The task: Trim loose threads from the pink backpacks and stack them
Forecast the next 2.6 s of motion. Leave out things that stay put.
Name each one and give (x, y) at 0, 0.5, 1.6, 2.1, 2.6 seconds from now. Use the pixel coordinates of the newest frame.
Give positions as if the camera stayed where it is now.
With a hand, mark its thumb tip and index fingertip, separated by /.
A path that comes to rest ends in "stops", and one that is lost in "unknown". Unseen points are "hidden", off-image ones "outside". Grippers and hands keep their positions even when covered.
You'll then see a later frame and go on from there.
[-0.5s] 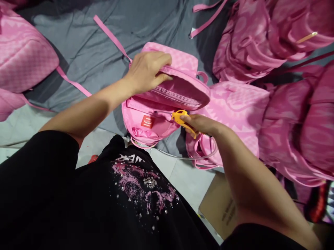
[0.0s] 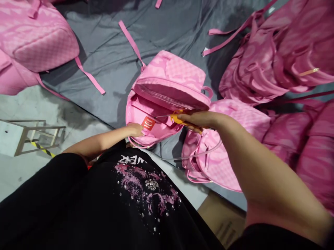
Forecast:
yellow air blow gun: (180, 118) (179, 111) hidden (169, 147) hidden
pink shark-print backpack: (164, 97) (166, 96) (164, 84) (164, 78) (158, 102)
left hand: (144, 136)/(142, 133) (139, 138)/(138, 140) (171, 72)/(170, 77) (161, 91)/(164, 91) (142, 98)/(139, 90)
right hand: (175, 116)/(185, 126) (175, 108)/(182, 119) unknown

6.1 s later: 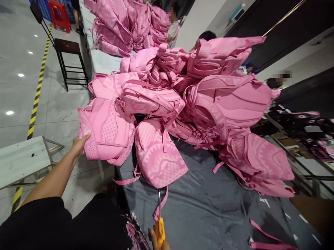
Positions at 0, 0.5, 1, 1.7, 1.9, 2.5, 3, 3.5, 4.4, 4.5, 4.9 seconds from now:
pink shark-print backpack: (107, 130) outside outside outside outside outside outside (195, 248) outside outside outside
left hand: (91, 134)/(88, 135) outside/(82, 238) (227, 238)/(205, 214) (193, 234)/(196, 216) (216, 248)/(209, 228) (180, 214)/(173, 210) (177, 221)/(173, 212) outside outside outside (181, 234)/(180, 232)

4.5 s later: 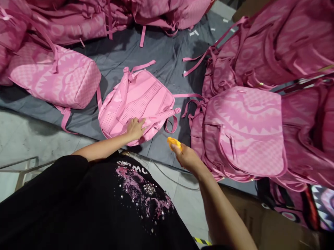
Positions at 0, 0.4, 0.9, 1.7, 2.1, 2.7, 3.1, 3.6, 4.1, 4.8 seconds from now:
yellow air blow gun: (174, 143) (143, 161) (132, 150) (139, 142) (140, 143) (144, 150) (146, 149) (133, 156) (131, 148) (148, 145)
pink shark-print backpack: (137, 107) (139, 107) (138, 102) (140, 102) (141, 101) (142, 100) (142, 98) (144, 98) (142, 99) (159, 93)
left hand: (147, 129)/(146, 120) (112, 111)/(111, 111) (113, 107)/(117, 110) (112, 103)/(119, 108) (109, 102)/(120, 109) (110, 100)/(123, 107) (113, 98)/(127, 104) (117, 98)/(130, 104) (125, 111)/(125, 108) (153, 113)/(156, 111)
right hand: (167, 148)/(170, 151) (140, 162)/(145, 166) (127, 152)/(133, 152) (136, 141)/(141, 143) (136, 142)/(141, 144) (141, 150)/(143, 151) (145, 149)/(144, 151) (131, 157)/(130, 158) (129, 147)/(128, 151) (145, 144)/(144, 144)

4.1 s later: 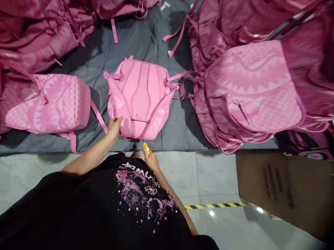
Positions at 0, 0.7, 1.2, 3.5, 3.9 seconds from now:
yellow air blow gun: (146, 148) (162, 140) (164, 149) hidden (184, 127)
pink shark-print backpack: (140, 99) (156, 86) (145, 101) (139, 100) (135, 108)
left hand: (128, 116)/(126, 113) (157, 109)/(159, 105) (152, 136)/(150, 137) (149, 93)/(143, 99) (126, 90)/(122, 99)
right hand: (144, 149)/(144, 152) (160, 142)/(158, 141) (162, 151)/(161, 151) unknown

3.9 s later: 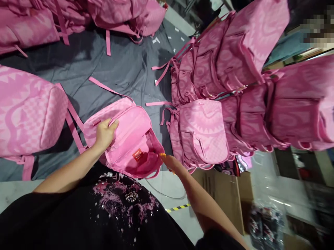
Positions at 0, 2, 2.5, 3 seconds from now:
yellow air blow gun: (163, 156) hidden (162, 134) hidden
pink shark-print backpack: (124, 138) (144, 122) (148, 127) (148, 129)
left hand: (119, 121)/(113, 130) (144, 156)/(147, 158) (139, 168)/(140, 169) (138, 169)/(137, 170)

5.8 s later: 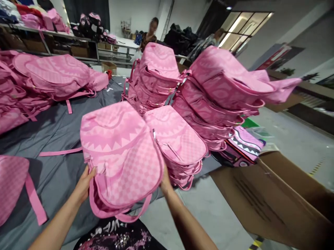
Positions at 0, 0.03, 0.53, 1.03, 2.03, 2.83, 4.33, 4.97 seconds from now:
yellow air blow gun: hidden hidden (252, 206) (168, 177) (73, 192) (118, 195) (54, 164) (97, 164)
pink shark-print backpack: (121, 158) (127, 153) (152, 136) (176, 120) stops
pink shark-print backpack: (11, 184) (11, 184) (11, 184) (11, 184) outside (76, 167) (55, 171) (66, 168)
right hand: (154, 158)/(154, 155) (162, 155)/(161, 150) (236, 193)/(231, 192) (158, 180)/(157, 172) (66, 199)/(75, 197) (112, 198)/(117, 206) (46, 172)/(66, 174) (93, 161)/(106, 165)

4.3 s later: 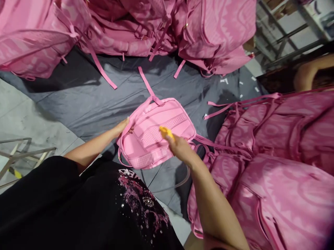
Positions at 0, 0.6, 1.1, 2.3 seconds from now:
yellow air blow gun: (166, 133) (185, 162) (198, 182) (147, 173)
pink shark-print backpack: (157, 134) (162, 137) (171, 152) (170, 150)
left hand: (130, 118)/(135, 121) (151, 168)/(158, 154) (149, 150)/(148, 146) (136, 126)/(138, 132)
right hand: (162, 137)/(162, 145) (188, 159)/(188, 169) (198, 183)/(199, 195) (143, 175)/(148, 176)

